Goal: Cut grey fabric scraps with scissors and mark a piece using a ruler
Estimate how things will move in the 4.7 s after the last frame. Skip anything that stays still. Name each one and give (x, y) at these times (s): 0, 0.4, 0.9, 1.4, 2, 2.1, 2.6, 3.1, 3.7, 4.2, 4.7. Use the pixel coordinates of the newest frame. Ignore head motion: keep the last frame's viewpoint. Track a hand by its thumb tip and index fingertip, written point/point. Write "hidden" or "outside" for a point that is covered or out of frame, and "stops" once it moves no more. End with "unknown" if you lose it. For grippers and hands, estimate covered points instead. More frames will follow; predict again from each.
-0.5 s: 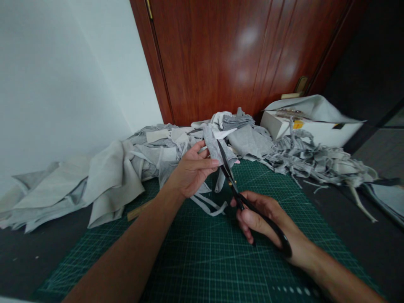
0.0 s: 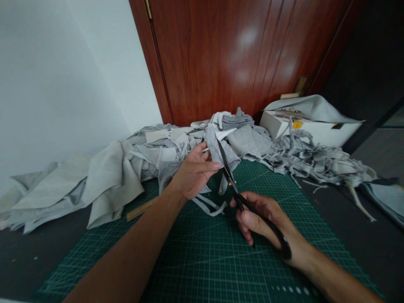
folded grey fabric piece: (221, 151) (220, 151) (220, 150) (219, 151) (224, 152) (224, 152) (227, 154) (235, 160) (233, 166) stops
left hand: (223, 166)/(218, 141) (222, 166)/(218, 142) (222, 166)/(217, 141) (221, 165)/(216, 138) (222, 170)/(221, 138) (223, 170)/(221, 140) (222, 172)/(220, 138) (228, 179)/(222, 140) (223, 158)/(223, 149) (228, 163)/(221, 148) (228, 165)/(219, 142)
right hand: (234, 215)/(233, 213) (236, 213)/(235, 213) (232, 213)/(234, 214) (224, 219)/(231, 214) (226, 223)/(233, 213) (228, 225)/(235, 213) (228, 221)/(235, 212) (232, 213)/(236, 207) (231, 213)/(237, 208) (227, 220)/(234, 210) (226, 218)/(236, 211)

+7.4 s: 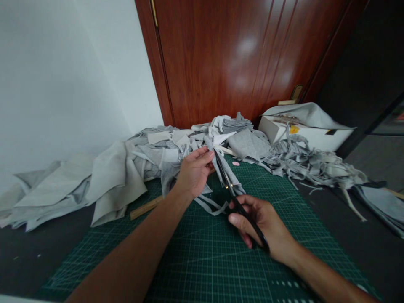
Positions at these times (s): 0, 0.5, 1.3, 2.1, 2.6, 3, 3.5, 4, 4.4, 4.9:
black tailor's scissors: (232, 196) (234, 194) (235, 194) (238, 192) (237, 191) (239, 190) (239, 189) (247, 179) (282, 190) (280, 187)
folded grey fabric piece: (225, 171) (231, 175) (232, 175) (236, 173) (235, 173) (238, 173) (238, 173) (225, 185) (229, 189) (228, 184)
left hand: (217, 153)/(215, 149) (226, 160)/(219, 147) (227, 160)/(219, 147) (230, 165)/(223, 148) (231, 166)/(225, 149) (232, 170)/(227, 151) (235, 173)/(231, 154) (200, 159)/(193, 147) (214, 181)/(207, 178) (223, 161)/(215, 159)
right hand: (223, 221)/(230, 213) (232, 211)/(233, 210) (228, 212)/(233, 211) (228, 210)/(236, 208) (227, 209)/(234, 208) (230, 210)/(237, 206) (229, 209)/(237, 207) (242, 209)/(245, 196) (284, 206)/(284, 195) (290, 208)/(281, 198)

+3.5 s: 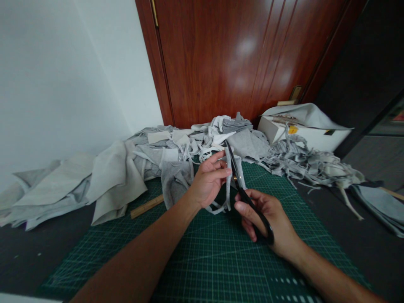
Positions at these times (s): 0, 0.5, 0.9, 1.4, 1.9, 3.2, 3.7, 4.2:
black tailor's scissors: (239, 189) (247, 178) (280, 189) (278, 185) (281, 190) stops
folded grey fabric piece: (239, 173) (225, 184) (229, 187) (227, 179) (240, 193) (247, 146) stops
grey fabric panel with curled edges: (175, 178) (175, 178) (175, 178) (175, 178) (175, 178) (166, 193) (184, 166) (191, 145)
crumpled grey fabric scrap: (150, 155) (150, 155) (150, 155) (150, 155) (150, 155) (145, 140) (135, 150) (135, 150)
bunch of thin grey fabric strips: (213, 207) (213, 207) (213, 207) (213, 207) (213, 207) (213, 207) (215, 194) (227, 154)
left hand: (235, 172)/(231, 153) (200, 159)/(194, 147) (214, 181)/(207, 177) (223, 161)/(215, 158) (238, 168)/(226, 162) (144, 138)/(140, 136) (172, 161)/(176, 134) (205, 125)/(201, 123)
right hand: (230, 207)/(237, 205) (243, 207)/(245, 195) (283, 205)/(283, 194) (289, 207)/(280, 197) (262, 174)/(252, 165) (159, 186)/(179, 187) (189, 159)/(187, 159) (206, 177)/(215, 151)

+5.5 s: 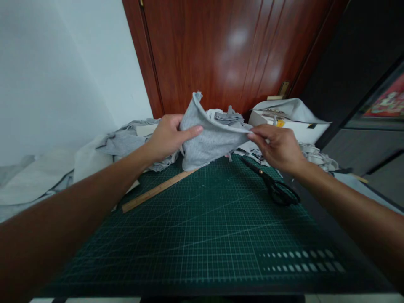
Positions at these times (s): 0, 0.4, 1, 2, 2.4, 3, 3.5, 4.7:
grey fabric panel with curled edges: (210, 139) (209, 212) (205, 213) (195, 221) (195, 216) (210, 233) (212, 231) (210, 227)
left hand: (203, 135)/(197, 136) (172, 226)/(185, 222) unknown
right hand: (245, 141)/(244, 145) (257, 232)/(252, 239) (187, 227)/(185, 189) (238, 239)/(230, 219) (252, 207)/(248, 210) (239, 187)/(242, 180) (237, 188)/(240, 187) (243, 215)/(256, 211)

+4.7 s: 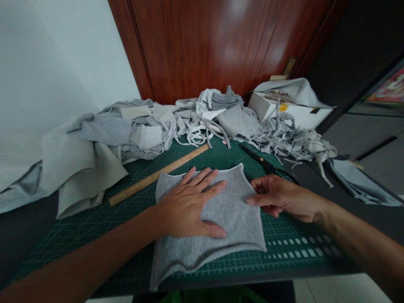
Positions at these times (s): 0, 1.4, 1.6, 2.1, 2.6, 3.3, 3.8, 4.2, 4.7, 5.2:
wooden ruler: (164, 172) (164, 172) (164, 172) (164, 172) (164, 172) (167, 163) (191, 188) (194, 179) (203, 174) (198, 193)
left hand: (224, 240)/(226, 184) (260, 260)/(248, 190) (260, 259)/(248, 189) (257, 252)/(243, 187) (261, 252)/(245, 186) (259, 254)/(244, 186) (261, 255)/(245, 191) (263, 254)/(244, 188) (263, 261)/(252, 211) (258, 249)/(257, 229)
right hand: (245, 206)/(256, 200) (240, 170)/(239, 166) (233, 167)/(235, 168) (234, 164)/(238, 167) (227, 157)/(225, 157) (193, 155)/(191, 157) (215, 198)/(201, 191) (213, 184)/(202, 182) (213, 179)/(204, 171) (216, 193)/(202, 192)

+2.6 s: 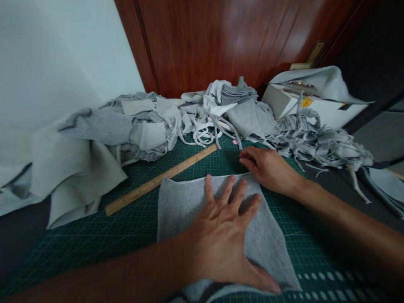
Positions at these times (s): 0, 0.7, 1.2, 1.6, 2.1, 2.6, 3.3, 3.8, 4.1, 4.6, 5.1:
wooden ruler: (167, 175) (171, 169) (199, 206) (203, 191) (213, 183) (207, 207) (210, 186) (206, 187) (203, 189) stops
left hand: (286, 294)/(261, 198) (284, 296)/(260, 198) (286, 296)/(261, 204) (290, 297)/(260, 201) outside/(269, 230) (278, 283)/(275, 253) (245, 246)/(240, 206) (241, 248)/(235, 199) (239, 245)/(235, 199) (237, 243)/(236, 199) (234, 241)/(236, 198)
right hand: (239, 161)/(235, 161) (200, 158)/(197, 160) (227, 218)/(209, 206) (223, 196)/(209, 191) (223, 187)/(212, 176) (226, 206)/(210, 203) (226, 189)/(212, 180) (232, 147)/(226, 144) (218, 175)/(215, 168) (205, 178)/(209, 177) (211, 177)/(210, 171)

